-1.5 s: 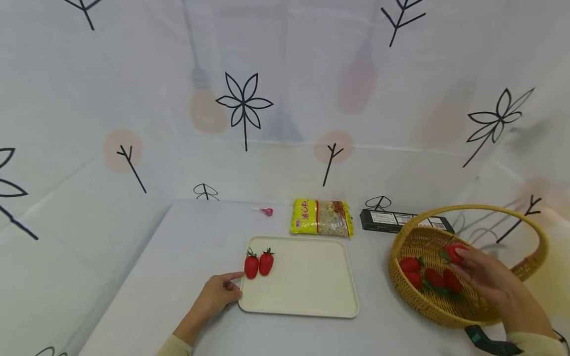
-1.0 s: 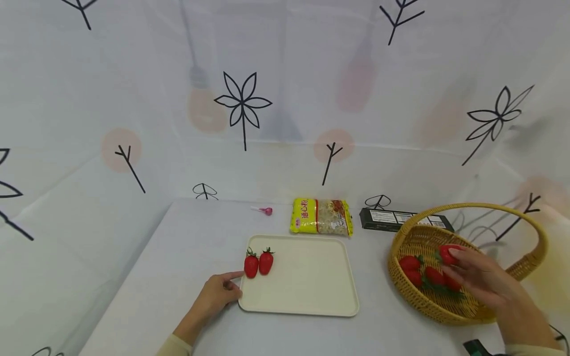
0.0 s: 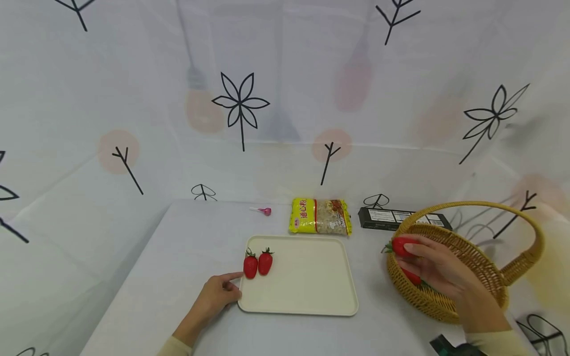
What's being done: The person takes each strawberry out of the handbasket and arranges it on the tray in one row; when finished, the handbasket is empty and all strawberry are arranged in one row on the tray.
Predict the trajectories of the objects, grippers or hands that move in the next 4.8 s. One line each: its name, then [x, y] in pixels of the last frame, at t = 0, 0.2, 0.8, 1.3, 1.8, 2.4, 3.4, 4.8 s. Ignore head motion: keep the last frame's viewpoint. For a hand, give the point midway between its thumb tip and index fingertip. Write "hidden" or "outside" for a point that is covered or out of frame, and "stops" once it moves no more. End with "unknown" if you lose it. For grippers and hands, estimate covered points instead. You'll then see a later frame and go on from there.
red strawberry: [403, 246] [397, 245] [368, 243] [342, 242] [318, 243] [289, 253] [278, 262] [279, 261]
right hand: [411, 243] [405, 242] [376, 238] [350, 234] [328, 236] [298, 250] [287, 260] [341, 251]

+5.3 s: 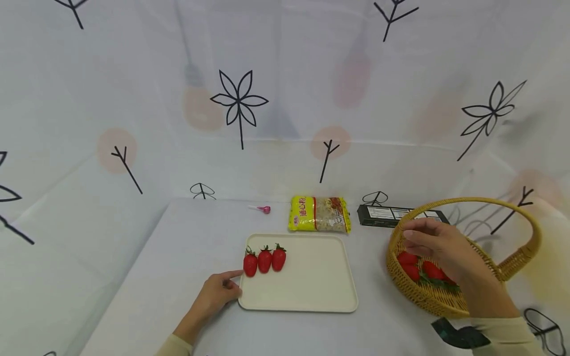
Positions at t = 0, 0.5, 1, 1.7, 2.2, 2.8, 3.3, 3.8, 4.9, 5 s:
right hand: [413, 232] [444, 226] [443, 223] [443, 232] [439, 247] [425, 251] [426, 248] [425, 256] [412, 257] [412, 257]

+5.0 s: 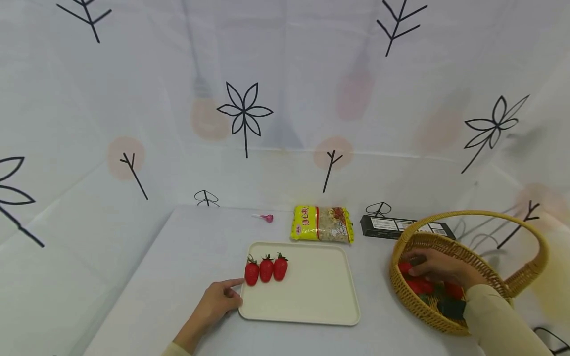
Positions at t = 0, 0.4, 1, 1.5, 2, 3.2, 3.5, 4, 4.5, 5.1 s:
red strawberry: [406, 268] [406, 263] [406, 259] [411, 254] [428, 248] [416, 251] [392, 242] [377, 238] [362, 243] [345, 245]
right hand: [415, 268] [412, 267] [412, 257] [421, 252] [442, 246] [428, 247] [406, 240] [390, 232] [371, 239] [353, 241]

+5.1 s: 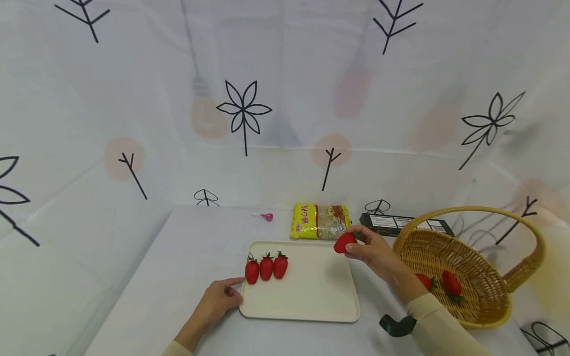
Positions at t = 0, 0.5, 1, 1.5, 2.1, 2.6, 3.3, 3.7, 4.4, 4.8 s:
red strawberry: [345, 243] [330, 248] [310, 259] [296, 265] stops
right hand: [353, 239] [338, 242] [318, 255] [304, 263] [302, 260] [309, 255] [352, 248] [414, 250] [452, 247] [445, 248]

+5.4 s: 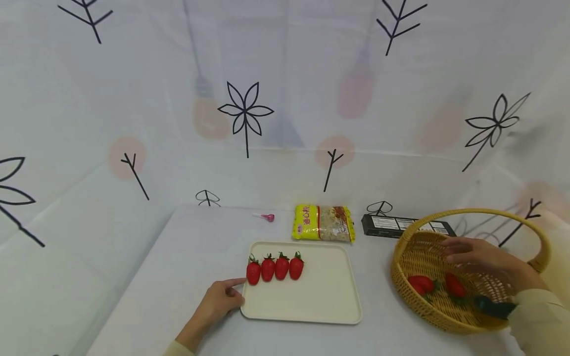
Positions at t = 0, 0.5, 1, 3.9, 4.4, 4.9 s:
red strawberry: [455, 286] [455, 286] [455, 285] [464, 245] [465, 248] [438, 251]
right hand: [454, 252] [463, 261] [459, 277] [473, 243] [469, 247] [449, 246]

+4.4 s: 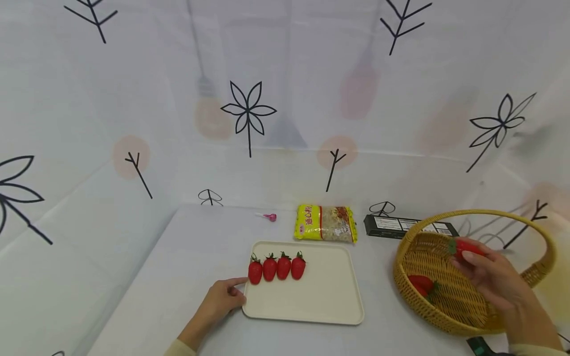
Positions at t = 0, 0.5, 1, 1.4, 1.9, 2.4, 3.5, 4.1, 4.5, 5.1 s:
red strawberry: [468, 250] [441, 252] [408, 247] [385, 236] [353, 235] [329, 247] [313, 267] stops
right hand: [472, 249] [452, 248] [417, 239] [396, 231] [362, 231] [337, 244] [321, 266] [323, 265] [336, 258] [392, 240]

